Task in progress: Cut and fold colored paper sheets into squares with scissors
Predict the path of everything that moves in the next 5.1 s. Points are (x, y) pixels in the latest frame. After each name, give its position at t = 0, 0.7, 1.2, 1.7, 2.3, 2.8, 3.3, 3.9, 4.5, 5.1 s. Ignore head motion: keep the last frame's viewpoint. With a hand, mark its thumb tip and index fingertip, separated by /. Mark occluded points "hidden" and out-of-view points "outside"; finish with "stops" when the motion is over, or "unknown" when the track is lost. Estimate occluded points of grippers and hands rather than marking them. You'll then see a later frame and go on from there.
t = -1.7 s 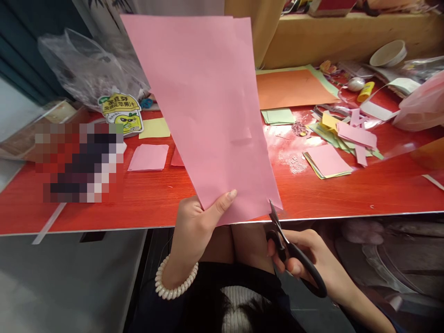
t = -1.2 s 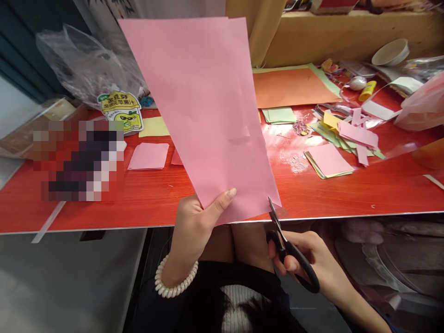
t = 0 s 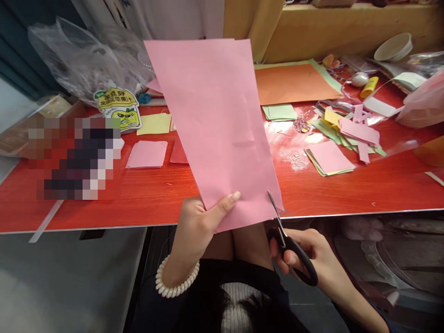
black-handled scissors: (285, 240) (284, 240) (284, 239) (285, 239) (286, 239) (292, 238) (298, 239) (295, 239) (291, 236) (291, 235)
folded pink paper sheet: (221, 134) (223, 143) (228, 150) (231, 153) (232, 158) (239, 164) (243, 170) (240, 171) (239, 170) (242, 178)
left hand: (238, 194)/(241, 196) (239, 198)/(242, 203) (242, 201)/(244, 207) (245, 203)/(246, 215) (250, 208)/(249, 221) (252, 212)/(253, 224) (255, 217)/(253, 229) (256, 217)/(256, 225) (255, 217)/(254, 229) (258, 218)/(255, 230)
right hand: (280, 256)/(279, 267) (278, 252)/(280, 266) (279, 252)/(282, 267) (279, 252)/(282, 267) (279, 249)/(282, 268) (288, 249)/(284, 267) (302, 255)/(287, 268) (293, 249)/(285, 266) (287, 248)/(283, 269) (286, 244)/(284, 265)

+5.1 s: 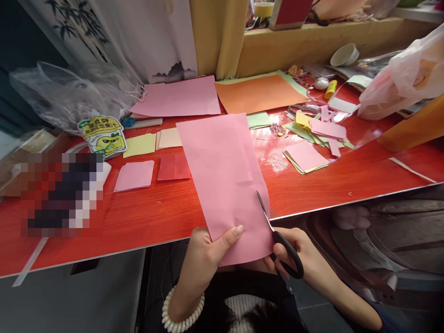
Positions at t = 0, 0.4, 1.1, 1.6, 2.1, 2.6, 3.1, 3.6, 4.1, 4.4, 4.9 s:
black-handled scissors: (275, 236) (276, 234) (274, 234) (274, 231) (274, 230) (273, 229) (272, 229) (272, 228) stops
folded pink paper sheet: (225, 188) (227, 189) (227, 193) (230, 197) (231, 199) (231, 201) (231, 204) (233, 206) (235, 209) (235, 210) (238, 214)
left hand: (242, 225)/(243, 236) (243, 225)/(244, 237) (243, 229)/(246, 238) (245, 232)/(247, 243) (246, 233)/(250, 229) (246, 235)/(249, 229) (246, 238)/(250, 233) (249, 242)/(251, 238) (251, 245)/(255, 241) (252, 246)/(255, 242) (253, 249)/(256, 245)
right hand: (269, 246)/(274, 267) (272, 246)/(275, 269) (271, 244)/(275, 267) (270, 240)/(276, 263) (266, 238)/(280, 258) (263, 241)/(282, 258) (263, 240)/(282, 256) (264, 237)/(280, 252) (262, 237)/(277, 250) stops

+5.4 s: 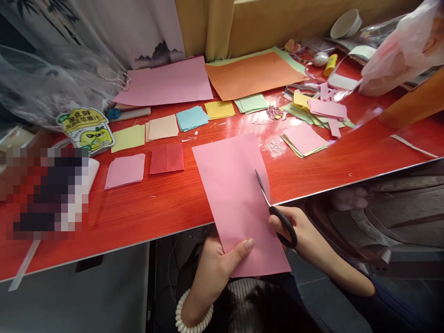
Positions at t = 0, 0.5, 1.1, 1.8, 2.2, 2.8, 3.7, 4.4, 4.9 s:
black-handled scissors: (272, 210) (272, 207) (271, 206) (275, 204) (279, 202) (281, 214) (274, 210) (276, 213) (274, 210)
folded pink paper sheet: (236, 205) (236, 205) (237, 206) (240, 209) (246, 211) (240, 208) (235, 208) stops
left hand: (254, 238)/(256, 233) (255, 238)/(257, 230) (255, 242)/(256, 236) (257, 244)/(259, 241) (260, 247)/(263, 246) (254, 243)/(257, 237) (251, 242)/(254, 235) (253, 243)/(256, 233) (255, 244)/(258, 244)
right hand: (259, 223)/(278, 231) (262, 218)/(278, 229) (261, 216)/(279, 229) (266, 214)/(282, 228) (271, 212)/(286, 227) (275, 224)/(288, 235) (270, 216)/(282, 231) (271, 223)/(288, 233) (266, 223)/(288, 230)

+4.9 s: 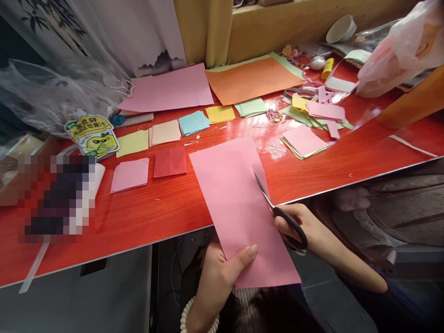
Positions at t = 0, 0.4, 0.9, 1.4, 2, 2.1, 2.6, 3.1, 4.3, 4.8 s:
folded pink paper sheet: (239, 213) (239, 212) (240, 214) (240, 216) (242, 218) (241, 218) (243, 220) (250, 225) (249, 228) (247, 230)
left hand: (258, 245)/(261, 244) (257, 245)/(261, 241) (260, 246)/(263, 247) (260, 247)/(266, 250) (262, 250)/(268, 245) (261, 250)/(267, 244) (264, 253)/(271, 254) (267, 257)/(272, 253) (267, 261)/(274, 257) (265, 260)/(271, 258)
right hand: (268, 223)/(290, 231) (263, 222)/(285, 230) (263, 219)/(284, 228) (261, 217)/(283, 227) (261, 215)/(284, 225) (261, 215)/(285, 225) (261, 216)/(286, 226) (262, 216)/(286, 226) (262, 214)/(289, 224) (260, 212)/(285, 223)

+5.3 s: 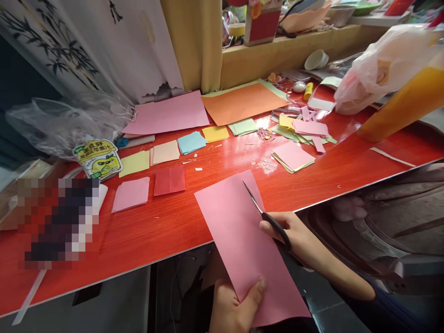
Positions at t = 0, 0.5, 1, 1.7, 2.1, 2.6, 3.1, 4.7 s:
black-handled scissors: (264, 216) (265, 218) (267, 209) (258, 200) (260, 198) (262, 195) (262, 195) (316, 173)
folded pink paper sheet: (246, 248) (247, 252) (254, 251) (245, 243) (246, 247) (251, 251) (253, 253) (226, 198)
narrow pink paper strip: hidden hidden hidden (271, 231) (274, 233) (279, 243) (278, 239) (269, 191)
left hand: (265, 279)/(269, 305) (266, 284)/(270, 307) (270, 282)/(273, 303) (257, 269)/(263, 269) (258, 274)/(263, 270) (263, 278)/(268, 278) (263, 280)/(267, 286) (261, 242)/(258, 214)
right hand: (254, 224)/(279, 235) (255, 227)/(280, 236) (255, 216)/(279, 228) (248, 205)/(264, 223) (248, 205)/(265, 225) (254, 195)/(258, 222) (253, 196)/(264, 221) (325, 189)/(325, 183)

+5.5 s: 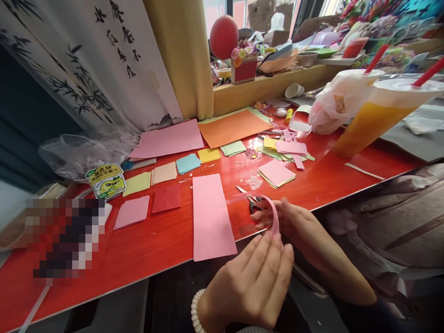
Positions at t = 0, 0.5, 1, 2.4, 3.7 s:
folded pink paper sheet: (212, 216) (212, 216) (209, 216) (283, 203) (235, 268)
narrow pink paper strip: (273, 209) (314, 146) (297, 146) stops
left hand: (280, 274)/(294, 252) (221, 251)/(220, 228) (207, 257)/(209, 235) (232, 279)/(220, 241) (183, 230)/(191, 214)
right hand: (277, 201)/(258, 208) (300, 127)/(306, 135) unknown

